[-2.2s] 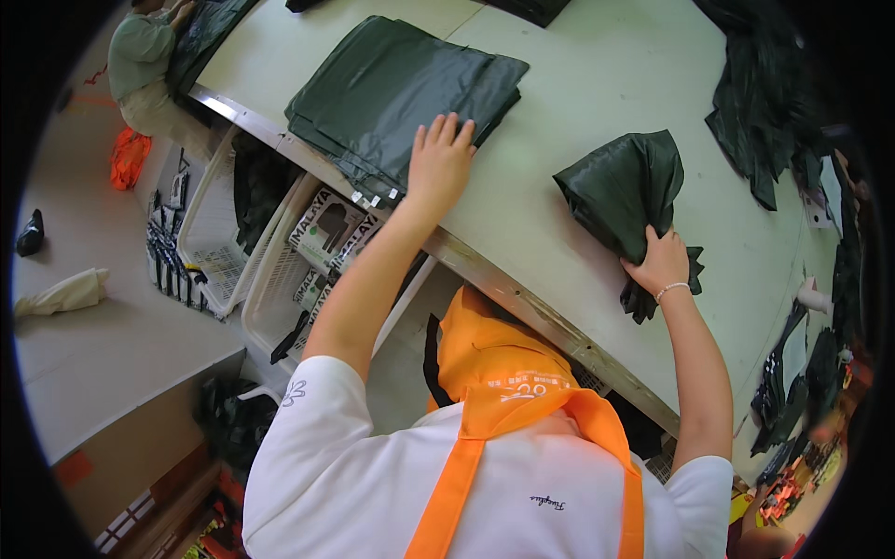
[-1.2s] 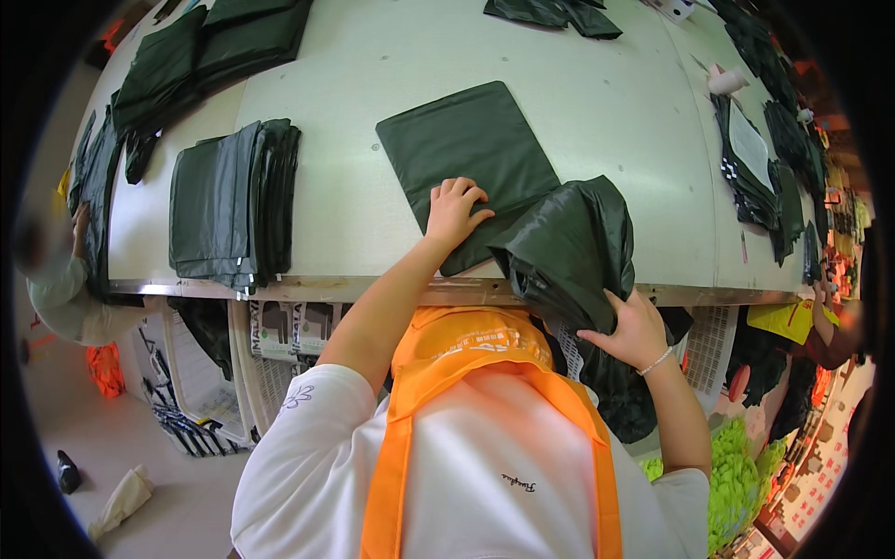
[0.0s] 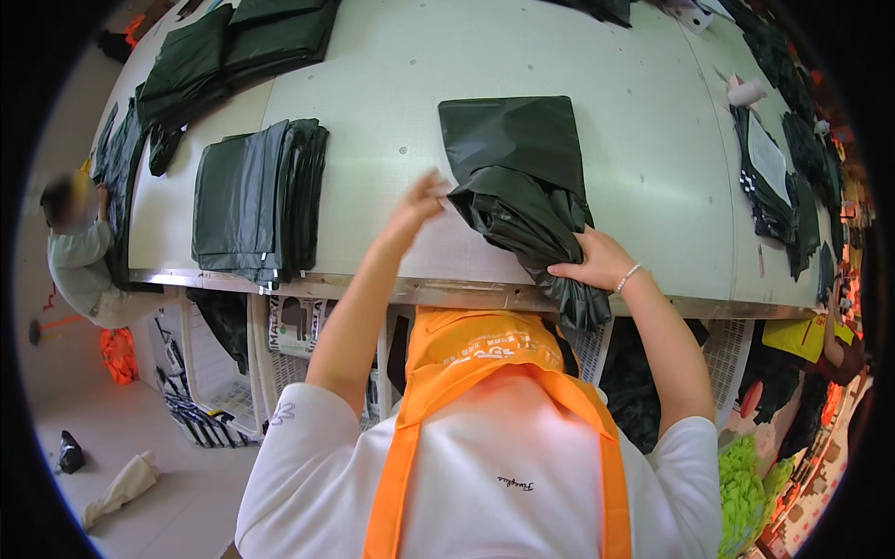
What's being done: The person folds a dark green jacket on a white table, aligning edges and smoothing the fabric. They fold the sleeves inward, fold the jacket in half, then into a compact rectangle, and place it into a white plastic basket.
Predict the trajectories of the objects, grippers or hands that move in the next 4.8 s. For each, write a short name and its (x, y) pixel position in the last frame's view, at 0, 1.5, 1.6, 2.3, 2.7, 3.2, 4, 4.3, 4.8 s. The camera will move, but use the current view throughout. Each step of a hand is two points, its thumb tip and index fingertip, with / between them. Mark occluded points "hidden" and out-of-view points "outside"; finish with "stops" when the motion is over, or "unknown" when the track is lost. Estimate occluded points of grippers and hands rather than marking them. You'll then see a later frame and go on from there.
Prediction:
dark green jacket: (529, 226) (563, 225) (560, 225) (497, 200) (493, 208) (494, 212) (580, 186) (593, 177) (603, 174)
dark green zip pouch with printed front: (513, 151) (592, 139) (592, 140) (517, 146) (523, 152) (526, 153) (546, 141) (556, 144) (559, 142)
left hand: (450, 203)/(455, 185) (494, 225)/(480, 164) (494, 225)/(478, 165) (495, 227)/(497, 214) (495, 229)/(499, 220) (504, 226)/(511, 220) (556, 210)/(566, 168) (549, 194)/(607, 203) (559, 199)/(605, 182)
right hand: (553, 274)/(559, 238) (572, 188)/(585, 171) (575, 186)/(587, 171) (527, 184)/(533, 170) (530, 201)/(527, 192) (488, 173)/(506, 155) (557, 225)/(547, 208) (566, 217)/(550, 206) (568, 222)/(558, 210)

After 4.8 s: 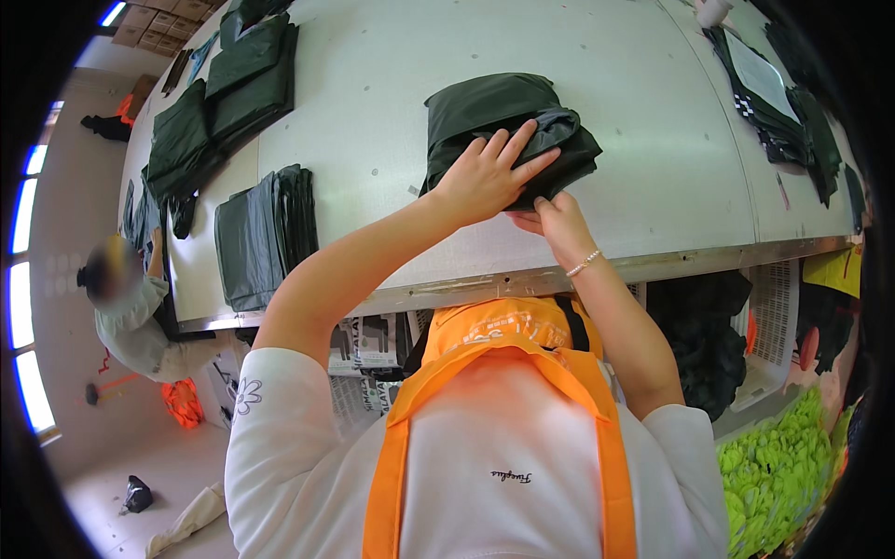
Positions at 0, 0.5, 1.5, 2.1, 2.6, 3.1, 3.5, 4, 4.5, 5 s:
dark green jacket: (554, 140) (583, 139) (592, 185) (594, 176) (594, 176) (562, 197) hidden hidden hidden hidden
dark green zip pouch with printed front: (498, 123) (513, 118) (513, 152) (533, 163) (529, 168) (501, 228) (496, 232) (494, 218) stops
left hand: (514, 179)/(552, 147) (525, 160)/(570, 131) (562, 210)/(583, 193) (591, 194)/(605, 159) (573, 228)/(591, 206) (547, 202)/(551, 169) (552, 206)/(547, 190) (568, 236)/(557, 188) (538, 198)/(537, 165) (525, 169)/(517, 143)
right hand: (533, 199)/(523, 190) (550, 189)/(550, 187) (565, 250)/(561, 234) (566, 247)/(568, 245) (576, 256)/(576, 254) (574, 202)/(578, 191) (554, 165)/(558, 172) (575, 211)/(581, 213) (551, 181)/(550, 179) (530, 166)/(542, 178)

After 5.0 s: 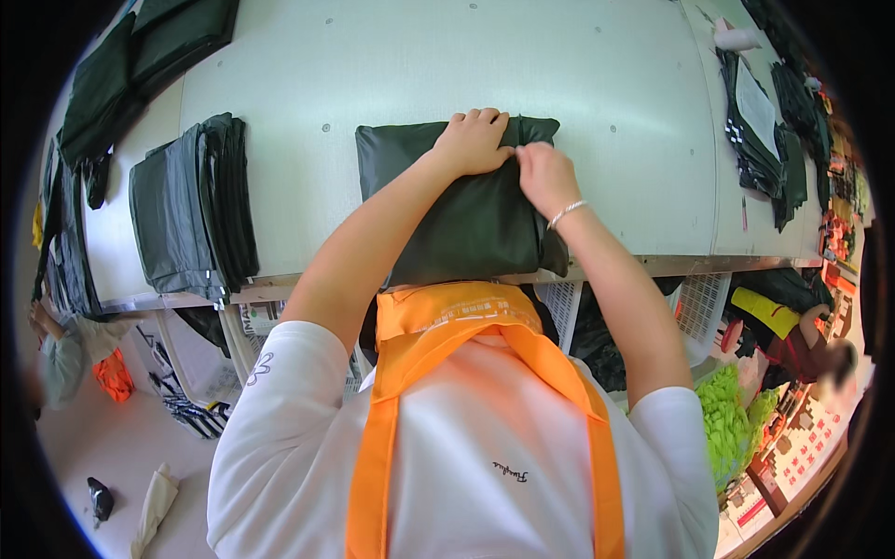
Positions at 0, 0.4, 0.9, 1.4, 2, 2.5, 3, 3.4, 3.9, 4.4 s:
dark green zip pouch with printed front: (464, 203) (475, 205) (467, 203) (469, 207) (463, 200) (451, 215) (424, 244) (334, 380) (299, 302) (299, 302)
left hand: (509, 149)/(504, 117) (514, 114)/(507, 117) (516, 113)/(503, 117) (511, 115)/(503, 120) (512, 113)/(498, 117) (607, 272)/(595, 254) (378, 357)/(340, 358) (328, 464)/(333, 466) (339, 398)/(340, 396) (297, 292)/(289, 281)
right hand: (518, 150)/(526, 163) (527, 123)/(531, 122) (532, 132)/(534, 117) (530, 113)/(531, 115) (550, 269)/(546, 262) (632, 237)/(595, 228) (442, 238)/(448, 200) (306, 403)/(287, 358) (267, 320)/(271, 318) (460, 190)/(478, 148)

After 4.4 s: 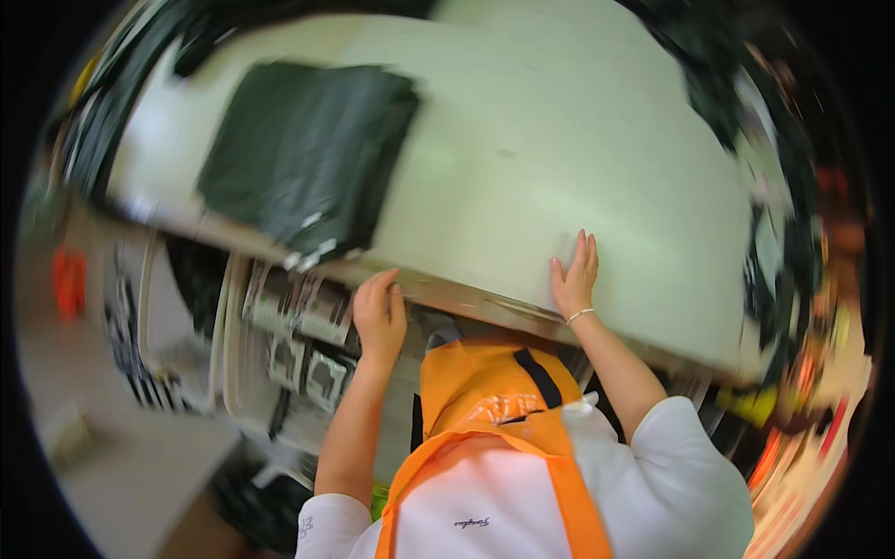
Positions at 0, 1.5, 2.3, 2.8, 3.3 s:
dark green jacket: hidden (607, 425) (659, 467) (623, 424) (621, 421)
left hand: (396, 289)/(395, 275) (655, 367)/(674, 356) (671, 446)/(666, 447) (642, 393)/(655, 382) (676, 351)/(679, 356)
right hand: (555, 260)/(583, 232) (609, 435)/(595, 442) (659, 477)/(676, 465) (650, 433)/(649, 426) (541, 473)/(534, 453)

